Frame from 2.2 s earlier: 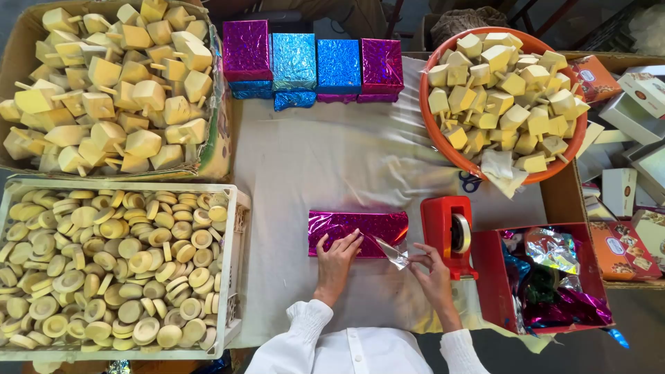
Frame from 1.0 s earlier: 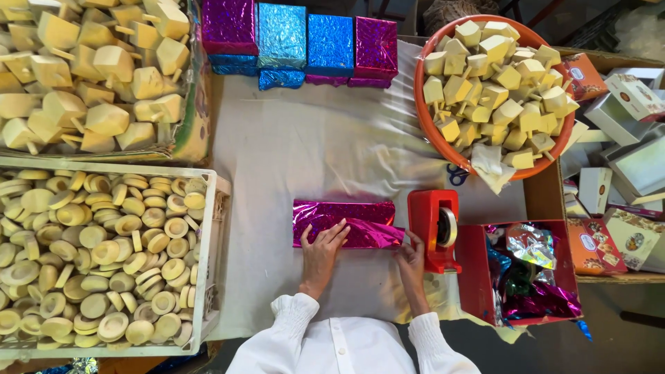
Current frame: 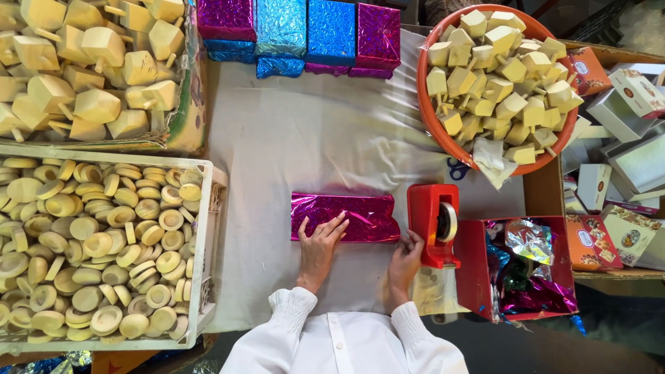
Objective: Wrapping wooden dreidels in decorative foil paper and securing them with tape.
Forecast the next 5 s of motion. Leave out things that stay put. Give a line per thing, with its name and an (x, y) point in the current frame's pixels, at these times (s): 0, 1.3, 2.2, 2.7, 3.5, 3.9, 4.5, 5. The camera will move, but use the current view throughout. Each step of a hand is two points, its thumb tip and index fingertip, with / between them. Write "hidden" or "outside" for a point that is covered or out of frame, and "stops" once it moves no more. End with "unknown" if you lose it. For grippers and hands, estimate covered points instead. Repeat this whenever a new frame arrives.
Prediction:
left hand: (346, 236)/(348, 220) (340, 221)/(338, 203) (348, 233)/(343, 215) (347, 228)/(342, 211) stops
right hand: (399, 243)/(409, 232) (349, 222)/(350, 208) (350, 217)/(349, 207) (452, 258)/(458, 255) (455, 250)/(456, 251) (453, 260)/(454, 253) (447, 273)/(456, 274) (444, 271)/(450, 277)

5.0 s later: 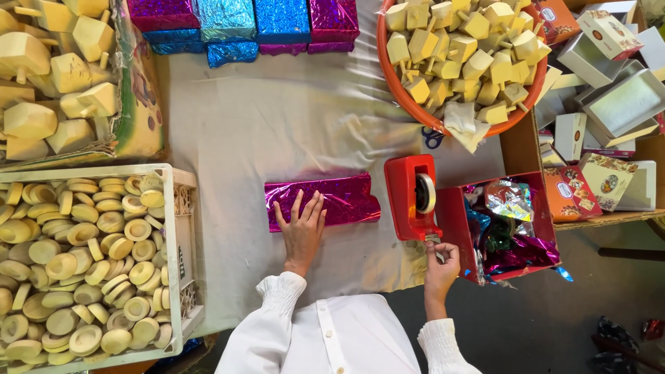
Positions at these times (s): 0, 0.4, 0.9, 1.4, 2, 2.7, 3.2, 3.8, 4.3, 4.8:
piece of clear tape: (431, 242) (438, 254) (379, 248) (330, 203) (330, 202) (326, 201) (326, 200) (329, 202) (331, 201) (332, 197)
right hand: (430, 243)/(437, 249) (427, 245)/(438, 247) (378, 250)/(379, 244) (332, 206)/(338, 199) (330, 205)/(336, 199) (328, 207)/(335, 192) (330, 203)/(333, 200) (335, 201)/(335, 199) (340, 195)/(338, 195) (333, 202)/(339, 191)

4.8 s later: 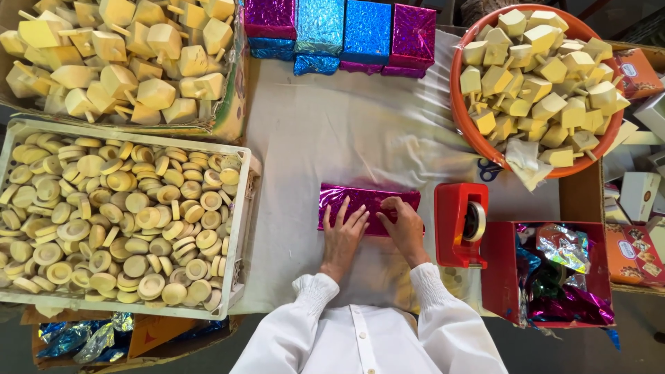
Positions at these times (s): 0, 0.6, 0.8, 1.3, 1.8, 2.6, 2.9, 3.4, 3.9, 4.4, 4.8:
piece of clear tape: (378, 209) (379, 205) (379, 205) (381, 198) (374, 193) (371, 192) stops
left hand: (368, 225)/(366, 210) (367, 210)/(368, 200) (366, 209)/(367, 201) (360, 223)/(367, 205) (364, 220)/(368, 203) stops
right hand: (378, 213)/(385, 203) (378, 210)/(386, 198) (378, 210)/(385, 198) (382, 201)/(387, 192) (377, 202)/(380, 198) (374, 201)/(379, 196) (374, 203)/(378, 193) (372, 200)/(377, 189) (369, 191)/(373, 182) (372, 199)/(370, 184) (374, 188)/(372, 186)

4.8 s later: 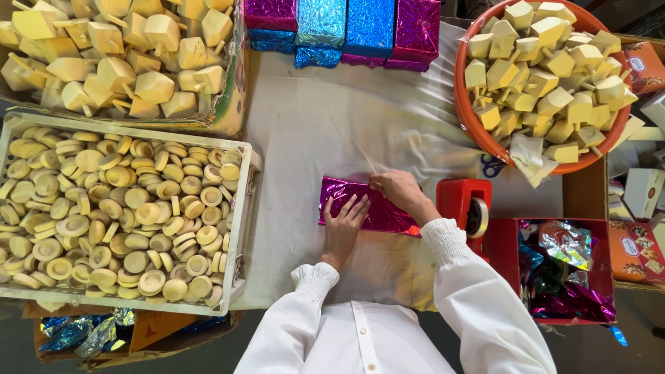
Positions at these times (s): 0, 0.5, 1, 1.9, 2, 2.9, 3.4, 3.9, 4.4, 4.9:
left hand: (365, 216)/(368, 200) (365, 216)/(367, 200) (364, 212)/(366, 205) (342, 228)/(335, 216) (343, 241)/(335, 223) (355, 253)/(357, 243) (355, 258)/(355, 251) (336, 227)/(339, 217) (331, 225)/(340, 212) (351, 246)/(340, 227)
right hand: (375, 186)/(373, 183) (372, 192)/(373, 185) (384, 170)/(385, 169) (387, 234)/(393, 219) (379, 244)/(390, 220) (383, 248)/(385, 236) (385, 254)/(379, 240) (394, 236)/(391, 220) (415, 235)/(413, 218) (394, 243)/(409, 228)

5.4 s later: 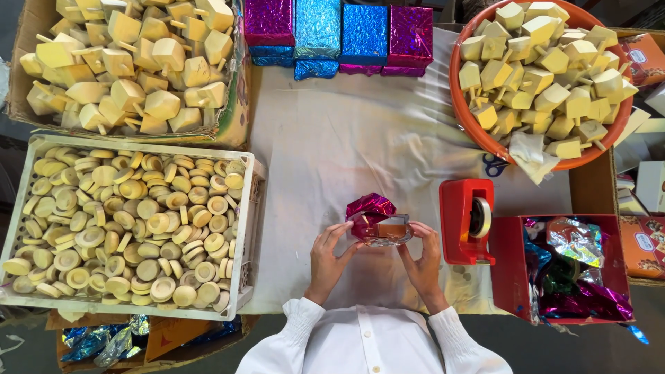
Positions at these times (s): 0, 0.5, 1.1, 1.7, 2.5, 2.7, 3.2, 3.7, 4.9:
left hand: (360, 245)/(351, 223) (363, 241)/(342, 224) (365, 245)/(360, 228) (361, 229)/(358, 224) (370, 243)/(339, 193) (366, 235)/(340, 195) (362, 237)/(350, 224) (364, 231)/(349, 206) (371, 234)/(374, 216)
right hand: (399, 243)/(409, 225) (403, 243)/(419, 227) (399, 246)/(401, 227) (396, 233)/(402, 224) (392, 241)/(414, 217) (396, 233)/(414, 223) (381, 241)/(387, 218) (402, 230)/(406, 204) (402, 236)/(410, 216)

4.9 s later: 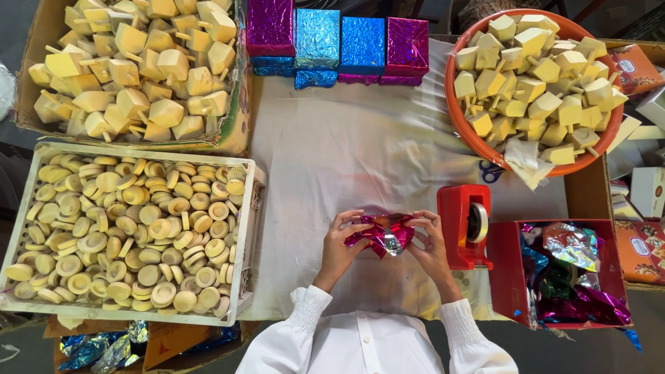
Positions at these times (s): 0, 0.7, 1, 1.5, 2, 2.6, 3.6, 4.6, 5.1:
left hand: (369, 241)/(372, 224) (368, 223)/(371, 215) (371, 220)/(362, 201) (375, 218)/(374, 209) (359, 219)/(358, 204) (369, 220)/(374, 211) (378, 253)/(376, 221) (379, 226)/(374, 220) (373, 226)/(371, 210)
right hand: (401, 243)/(407, 224) (409, 224)/(404, 218) (410, 224)/(404, 219) (406, 223)/(415, 210) (406, 223)/(406, 206) (405, 225)/(401, 207) (407, 227)/(402, 219) (402, 228)/(403, 217) (410, 233)/(406, 218)

